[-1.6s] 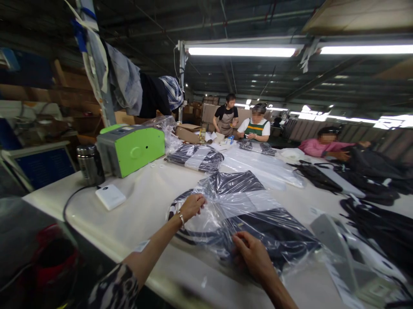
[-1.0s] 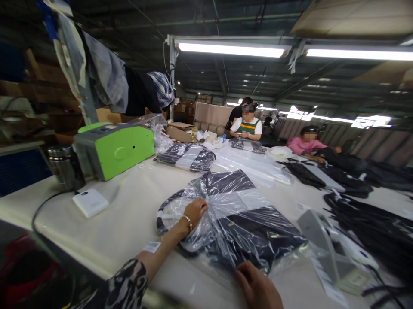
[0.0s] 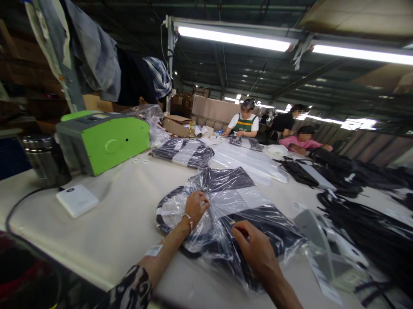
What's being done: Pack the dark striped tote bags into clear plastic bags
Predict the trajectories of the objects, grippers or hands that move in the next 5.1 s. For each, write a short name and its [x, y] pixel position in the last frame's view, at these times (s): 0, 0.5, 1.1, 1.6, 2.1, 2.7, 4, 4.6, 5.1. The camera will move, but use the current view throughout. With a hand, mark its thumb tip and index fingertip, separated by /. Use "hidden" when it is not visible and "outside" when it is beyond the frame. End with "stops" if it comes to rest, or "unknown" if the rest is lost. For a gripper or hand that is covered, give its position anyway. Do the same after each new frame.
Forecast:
dark striped tote bag in clear plastic bag: [229, 216] [228, 216] [224, 226] [224, 229] [225, 231] [226, 230] [225, 236] [224, 227] [224, 225]
left hand: [208, 204]/[208, 203] [199, 193]/[198, 188] [175, 232]/[174, 229] [212, 236]/[210, 231] [214, 229]/[215, 231] [219, 223]/[218, 224] [217, 227]/[216, 221] stops
right hand: [234, 231]/[232, 232] [213, 204]/[211, 208] [219, 223]/[218, 227] [226, 235]/[223, 239] [228, 233]/[225, 236] [223, 231]/[223, 236] [223, 231]/[224, 229] [368, 268]/[363, 264] unknown

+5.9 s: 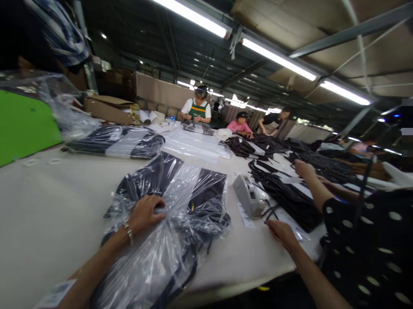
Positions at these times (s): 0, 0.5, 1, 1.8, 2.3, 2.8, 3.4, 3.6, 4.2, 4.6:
dark striped tote bag in clear plastic bag: [172, 211] [170, 220] [170, 221] [172, 214] [170, 212] [171, 215] [171, 220] stops
left hand: [162, 214]/[164, 208] [163, 217]/[164, 208] [164, 216]/[164, 209] [162, 214]/[163, 208] [163, 213]/[164, 208] [162, 214]/[163, 208] [164, 215]/[164, 208] [164, 215]/[165, 203] [163, 216]/[164, 194] [155, 214]/[163, 195]
right hand: [267, 221]/[273, 226] [169, 225]/[173, 230] [168, 223]/[174, 211] [248, 191]/[249, 192] unknown

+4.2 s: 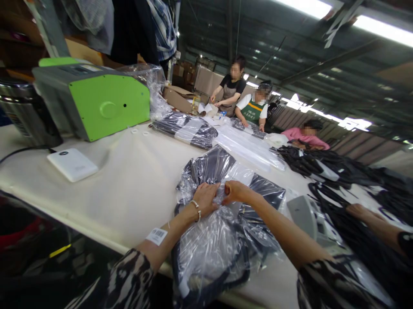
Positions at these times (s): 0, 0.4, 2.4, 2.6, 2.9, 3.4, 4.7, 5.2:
dark striped tote bag in clear plastic bag: [225, 211] [223, 212] [226, 211] [226, 211] [227, 213] [225, 210] [225, 203] [231, 186]
left hand: [218, 205]/[221, 185] [212, 200]/[220, 186] [207, 193]/[207, 183] [207, 194]/[206, 183] [207, 195]/[206, 183] [207, 195]/[206, 184] [198, 164]/[192, 157] [215, 164]/[208, 161]
right hand: [224, 204]/[227, 195] [222, 208]/[225, 205] unknown

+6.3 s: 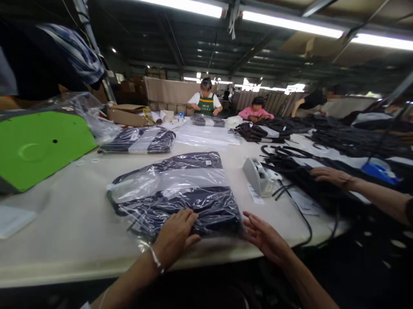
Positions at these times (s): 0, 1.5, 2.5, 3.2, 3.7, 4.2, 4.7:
dark striped tote bag in clear plastic bag: [179, 192] [177, 196] [178, 195] [176, 195] [178, 198] [176, 195] [175, 202]
left hand: [194, 237]/[198, 220] [211, 221]/[216, 221] [193, 232]/[197, 221] [195, 216]/[197, 216] [201, 236]/[208, 229] [202, 223]/[205, 220] [193, 254]/[193, 256]
right hand: [248, 217]/[242, 214] [224, 235]/[219, 227] [215, 228]/[214, 221] [222, 214]/[220, 215] [230, 226]/[237, 210] [233, 218]/[230, 214] [227, 222]/[230, 226]

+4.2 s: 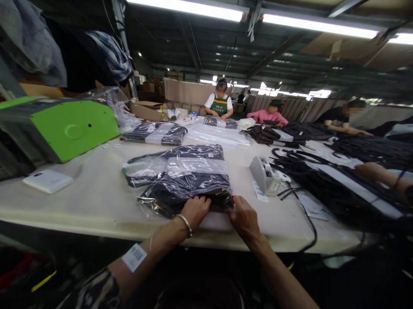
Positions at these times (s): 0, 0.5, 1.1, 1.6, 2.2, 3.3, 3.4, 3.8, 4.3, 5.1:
dark striped tote bag in clear plastic bag: [183, 179] [182, 181] [176, 178] [175, 181] [178, 184] [177, 186] [177, 186] [176, 187] [179, 190] [181, 191]
left hand: [204, 206]/[207, 205] [193, 227]/[193, 230] [191, 196]/[188, 194] [191, 203]/[189, 201] [197, 212]/[198, 207] [199, 215]/[199, 212] [196, 212]/[197, 211] [199, 214]/[203, 209] [200, 215]/[205, 216] [168, 208]/[168, 211]
right hand: [233, 207]/[231, 203] [227, 205]/[229, 208] [222, 189]/[227, 194] [206, 204]/[200, 185] [206, 204]/[205, 205] [200, 210]/[197, 207] [202, 212]/[198, 206] [206, 212]/[201, 211] [214, 230]/[206, 208] [220, 227]/[208, 227]

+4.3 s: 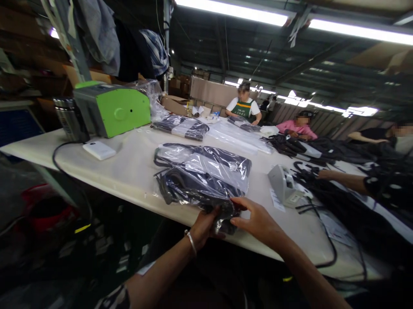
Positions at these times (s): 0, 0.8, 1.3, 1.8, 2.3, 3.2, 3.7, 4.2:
dark striped tote bag in clear plastic bag: [203, 178] [205, 179] [205, 176] [204, 173] [204, 174] [199, 167] stops
left hand: [220, 204]/[223, 207] [191, 192]/[190, 194] [185, 184]/[182, 184] unknown
right hand: [234, 218]/[227, 199] [238, 218]/[227, 215] [233, 215]/[224, 213] [228, 213]/[223, 215] [233, 220]/[230, 210] [238, 199]/[235, 202] [232, 201]/[232, 199] [233, 190]/[226, 199]

